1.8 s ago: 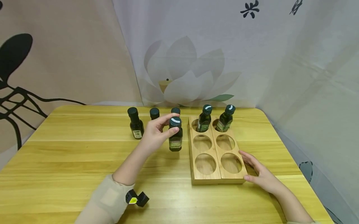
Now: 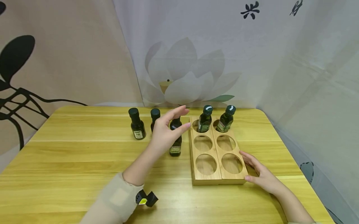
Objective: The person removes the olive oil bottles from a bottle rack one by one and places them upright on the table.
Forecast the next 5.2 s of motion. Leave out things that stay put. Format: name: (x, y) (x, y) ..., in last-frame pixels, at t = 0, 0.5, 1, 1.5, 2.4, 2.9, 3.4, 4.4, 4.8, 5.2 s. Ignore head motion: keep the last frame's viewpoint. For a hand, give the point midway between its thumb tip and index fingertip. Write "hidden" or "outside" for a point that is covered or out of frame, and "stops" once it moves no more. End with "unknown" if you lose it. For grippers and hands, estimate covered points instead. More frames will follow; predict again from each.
dark green olive oil bottle: (205, 119) (205, 119) (205, 119) (206, 118) (206, 118) (209, 116) (208, 112) (182, 105) (163, 106) (155, 110)
left hand: (186, 115) (208, 115) (206, 108) (205, 106) (207, 108) (211, 104) (211, 95) (182, 85) (161, 85) (152, 91)

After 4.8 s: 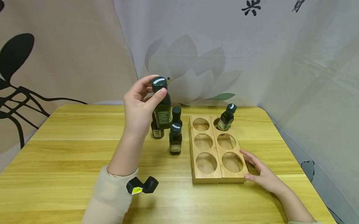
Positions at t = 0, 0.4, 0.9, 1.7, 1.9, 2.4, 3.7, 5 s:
dark green olive oil bottle: (162, 105) (155, 109) (155, 123) (155, 136) stops
left hand: (160, 83) (151, 89) (152, 106) (152, 123) (152, 125) (152, 128) (209, 120) (225, 106)

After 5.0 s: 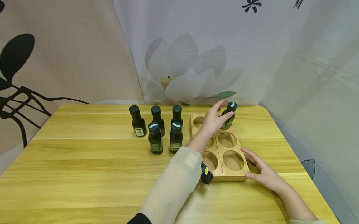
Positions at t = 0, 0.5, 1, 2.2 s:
dark green olive oil bottle: (227, 117) (228, 117) (228, 117) (221, 96)
left hand: (226, 105) (230, 103) (231, 105) (225, 74)

